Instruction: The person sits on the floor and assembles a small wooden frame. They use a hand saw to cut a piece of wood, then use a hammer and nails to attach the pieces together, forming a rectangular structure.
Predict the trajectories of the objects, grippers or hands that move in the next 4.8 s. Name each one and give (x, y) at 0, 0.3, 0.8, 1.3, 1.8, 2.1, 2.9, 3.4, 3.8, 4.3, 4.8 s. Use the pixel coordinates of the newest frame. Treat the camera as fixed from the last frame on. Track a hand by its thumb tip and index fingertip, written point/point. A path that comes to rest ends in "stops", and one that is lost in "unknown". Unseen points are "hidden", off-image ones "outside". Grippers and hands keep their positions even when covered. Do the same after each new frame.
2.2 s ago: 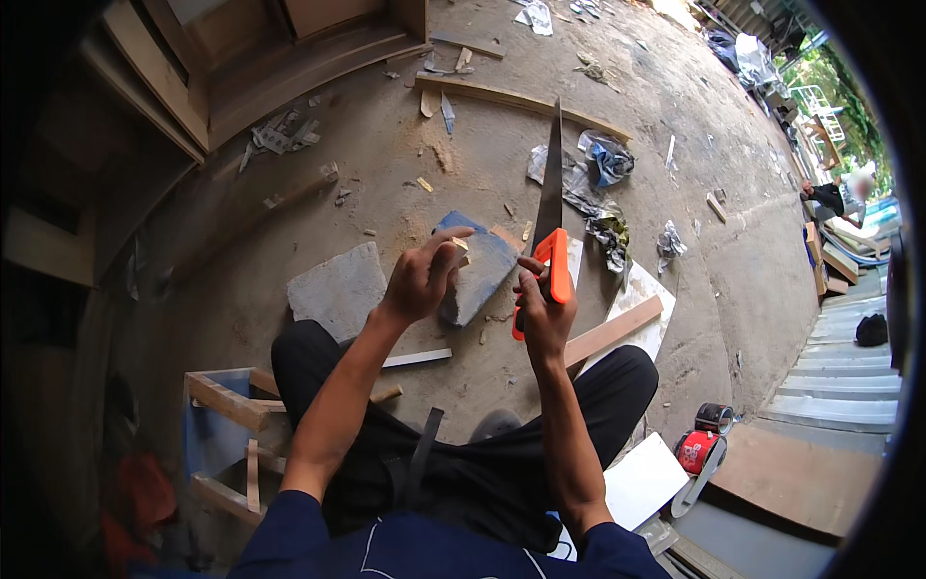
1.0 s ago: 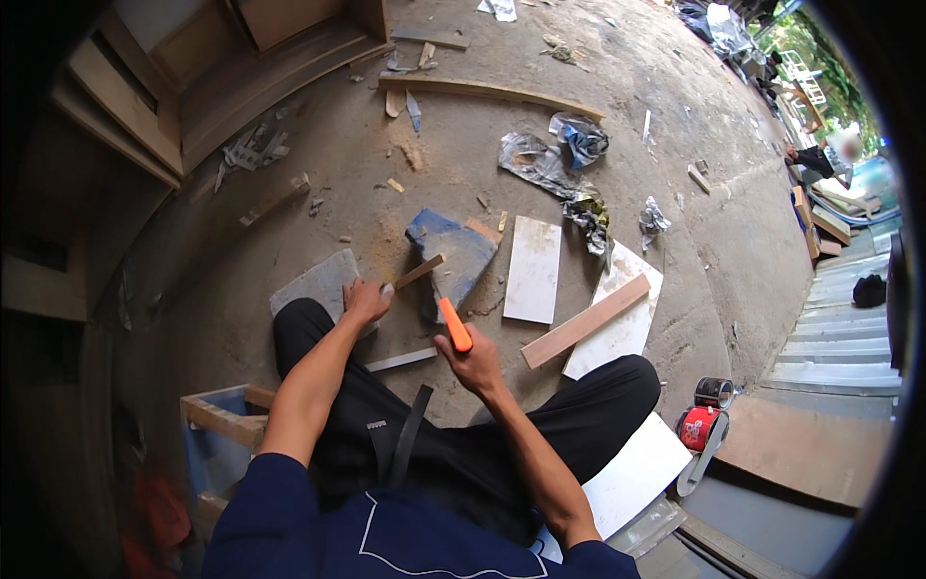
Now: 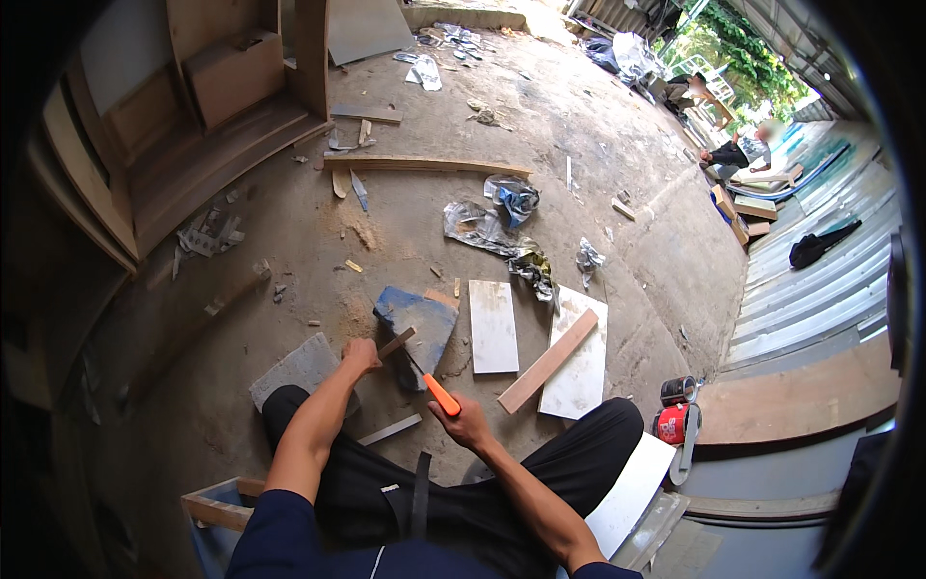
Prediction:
hand saw with orange handle: (424, 375) (425, 381) (426, 374) (404, 390) (392, 395) (397, 396) (400, 398) (399, 398) (411, 400) (385, 384) (384, 389)
thin light wooden strip: hidden hidden (341, 390) (326, 399) hidden hidden hidden hidden (322, 401) stops
left hand: (376, 363)/(368, 356) (376, 362)/(368, 355) (372, 360)/(365, 363) (363, 371)/(362, 371) (355, 372)/(356, 375) (352, 371)/(353, 377) (352, 370)/(352, 380) (350, 369)/(350, 377) (345, 358)/(339, 362) (358, 378)/(353, 379) (356, 379)/(355, 371)
right hand: (430, 406)/(443, 407) (432, 412)/(446, 415) (436, 406)/(449, 407) (418, 433)/(432, 431) (414, 447)/(425, 444) (421, 447)/(428, 442) (422, 448)/(431, 444) (423, 445)/(431, 443) (432, 434)/(444, 435) (412, 432)/(422, 431) (417, 437)/(423, 436)

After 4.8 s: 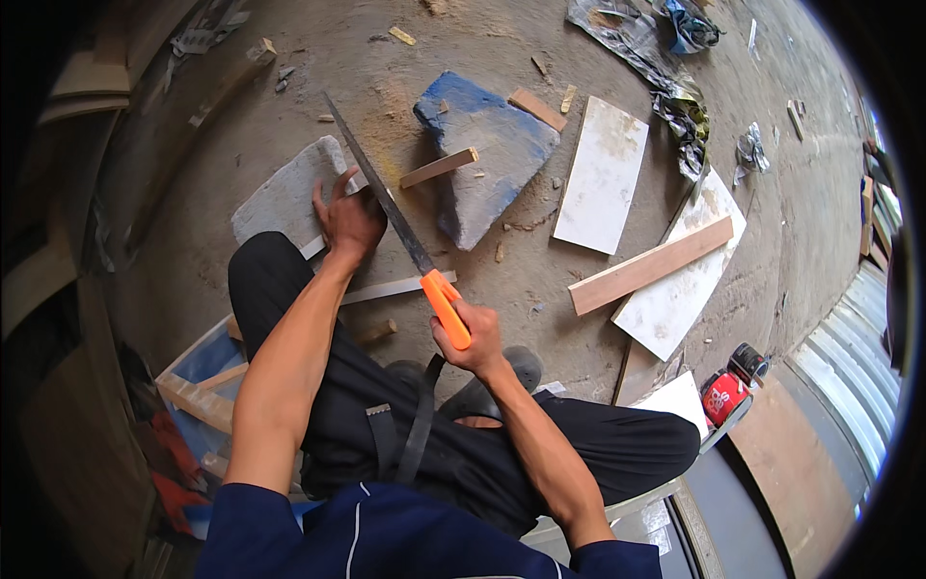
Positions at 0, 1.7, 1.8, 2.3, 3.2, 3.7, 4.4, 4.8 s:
hand saw with orange handle: (407, 236) (415, 240) (417, 248) (409, 234) (409, 228) (418, 245) (417, 247) (453, 264)
right hand: (435, 322)/(444, 321) (434, 322)/(448, 321) (433, 325)/(446, 323) (429, 318)/(441, 315) (425, 313)/(438, 311) (432, 321)/(442, 315) (437, 323)/(445, 320) (458, 327)/(464, 324)

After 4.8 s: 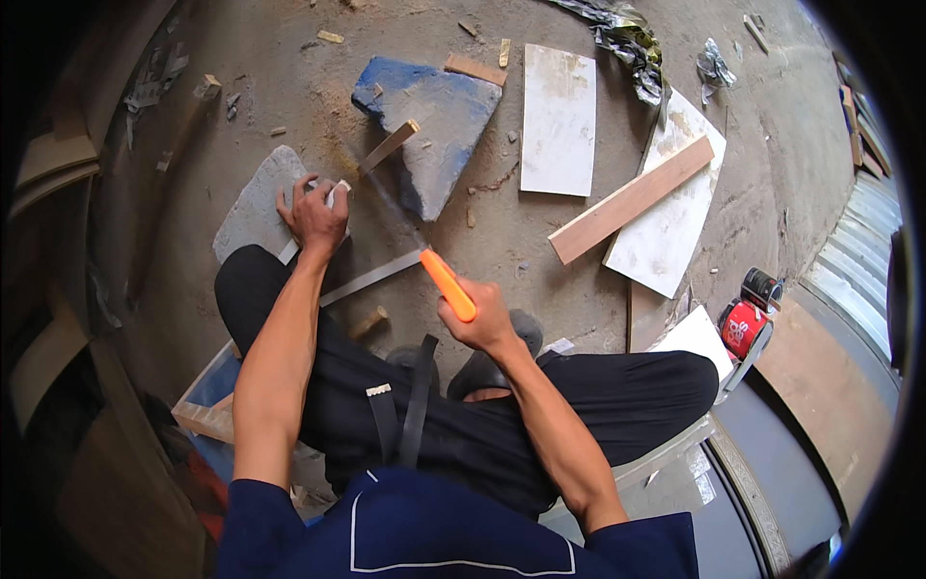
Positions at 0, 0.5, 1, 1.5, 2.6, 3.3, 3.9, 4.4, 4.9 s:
hand saw with orange handle: (415, 239) (434, 230) (468, 229) (501, 212) (515, 135) stops
thin light wooden strip: (301, 236) (305, 235) (298, 242) (303, 225) (312, 194) (284, 242) (360, 267) (339, 314) (315, 360)
left hand: (339, 193)/(335, 191) (352, 177)/(340, 187) (352, 187)/(349, 180) (347, 188)/(353, 179) (236, 132)/(245, 110) (185, 237)/(185, 229) (326, 349)/(334, 363) (328, 385)/(338, 382) (317, 383)/(324, 376)
right hand: (439, 301)/(445, 297) (471, 301)/(481, 299) (488, 283)/(497, 277) (507, 267)/(520, 265) (421, 209)/(431, 203) (283, 260)/(298, 256) (376, 275)/(371, 259) (352, 303)/(336, 304) (312, 352)/(299, 351)

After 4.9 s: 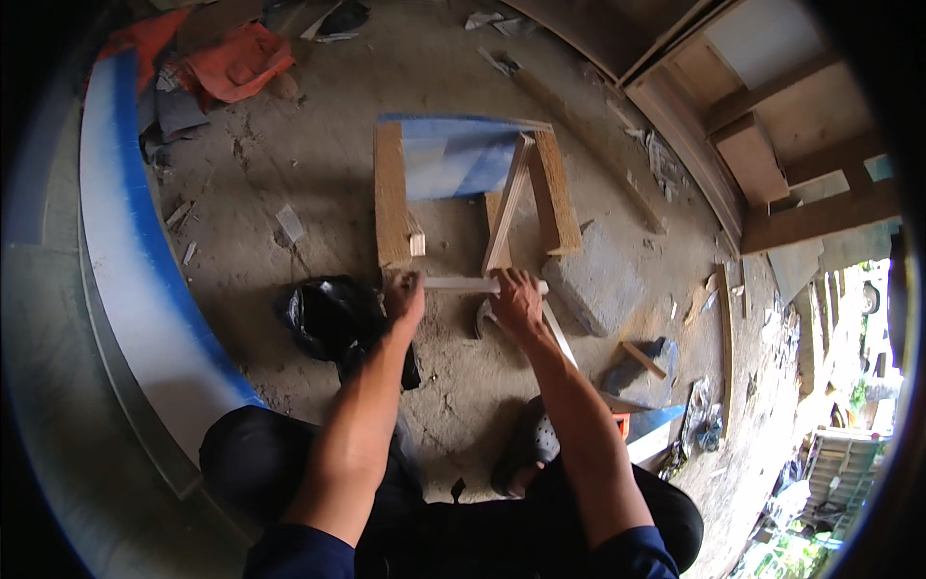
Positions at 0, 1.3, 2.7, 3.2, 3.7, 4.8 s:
thin light wooden strip: (472, 285) (448, 273) (445, 278) (444, 278) (440, 281) (456, 278)
left hand: (426, 275)/(420, 280) (380, 274)/(372, 275) (378, 278)/(373, 282) (377, 280)/(372, 285) (373, 283)/(365, 287) (391, 280)/(385, 281)
right hand: (501, 292)/(499, 277) (510, 271)/(509, 265) (510, 271)/(511, 274) (510, 272)/(510, 275) (510, 278)/(506, 277) (503, 237)/(515, 238)

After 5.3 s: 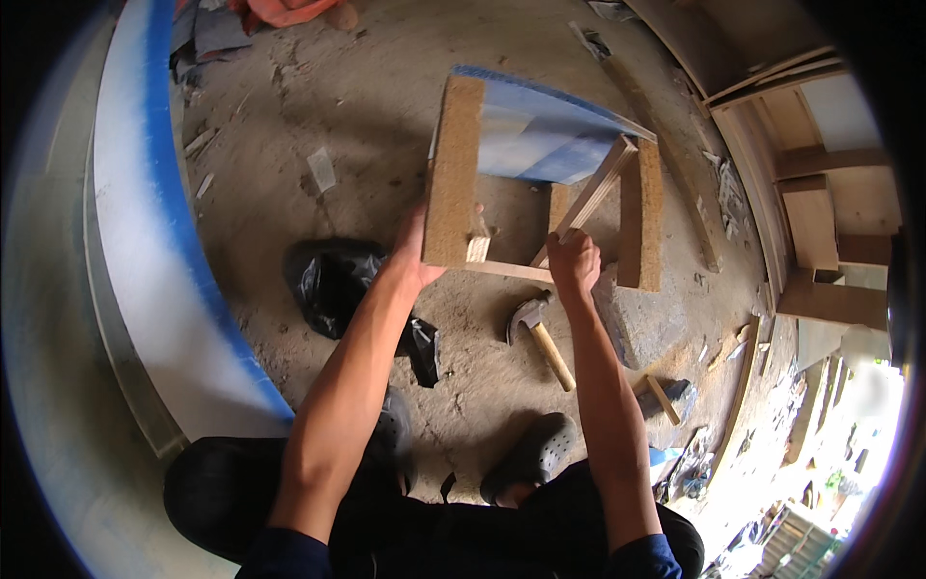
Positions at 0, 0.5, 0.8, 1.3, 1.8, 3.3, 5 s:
left hand: (438, 193)/(457, 197) (447, 206)/(470, 213) (440, 202)/(457, 211) (450, 233)/(436, 221) (389, 248)/(388, 244) (406, 248)/(402, 250) (404, 257)/(396, 257)
right hand: (553, 234)/(567, 240) (552, 239)/(564, 252) (548, 237)/(563, 248) (584, 292)/(583, 283) (545, 267)/(547, 259) (556, 270)/(552, 266) (558, 277)/(555, 273)

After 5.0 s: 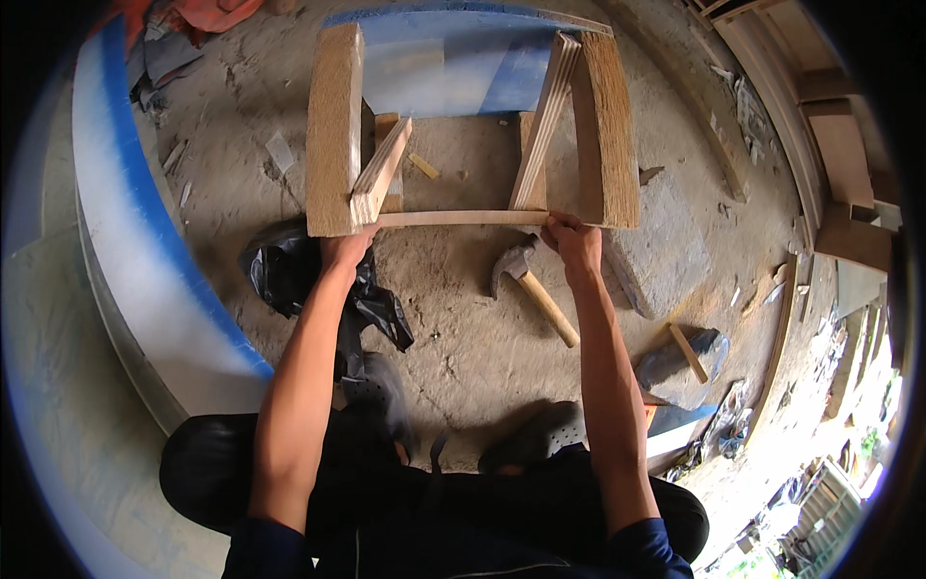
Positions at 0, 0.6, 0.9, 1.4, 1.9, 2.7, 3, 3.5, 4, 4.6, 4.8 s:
black plastic bag: (298, 272) (298, 272) (330, 288) (316, 283) (327, 264) (327, 295) (336, 303) stops
small metal nails: hidden hidden hidden hidden hidden hidden hidden (514, 216) (522, 204) (621, 292) (625, 321)
left hand: (378, 219)/(373, 220) (361, 199)/(360, 198) (299, 237)/(303, 248) (297, 251)/(293, 245) (290, 234)/(290, 236) (305, 276)/(309, 267) (365, 259)/(357, 245) (527, 213)/(524, 218) (536, 203)/(536, 206) (629, 286)/(626, 286) (633, 316)/(629, 313)
right hand: (552, 217)/(550, 213) (557, 207)/(555, 203) (470, 235)/(469, 228) (401, 290)/(391, 274) (400, 297)/(391, 282) (399, 297)/(391, 280) (420, 286)/(413, 271) (559, 279)/(556, 271) (550, 298)/(549, 292) (625, 301)/(623, 294) (622, 327)/(619, 327)

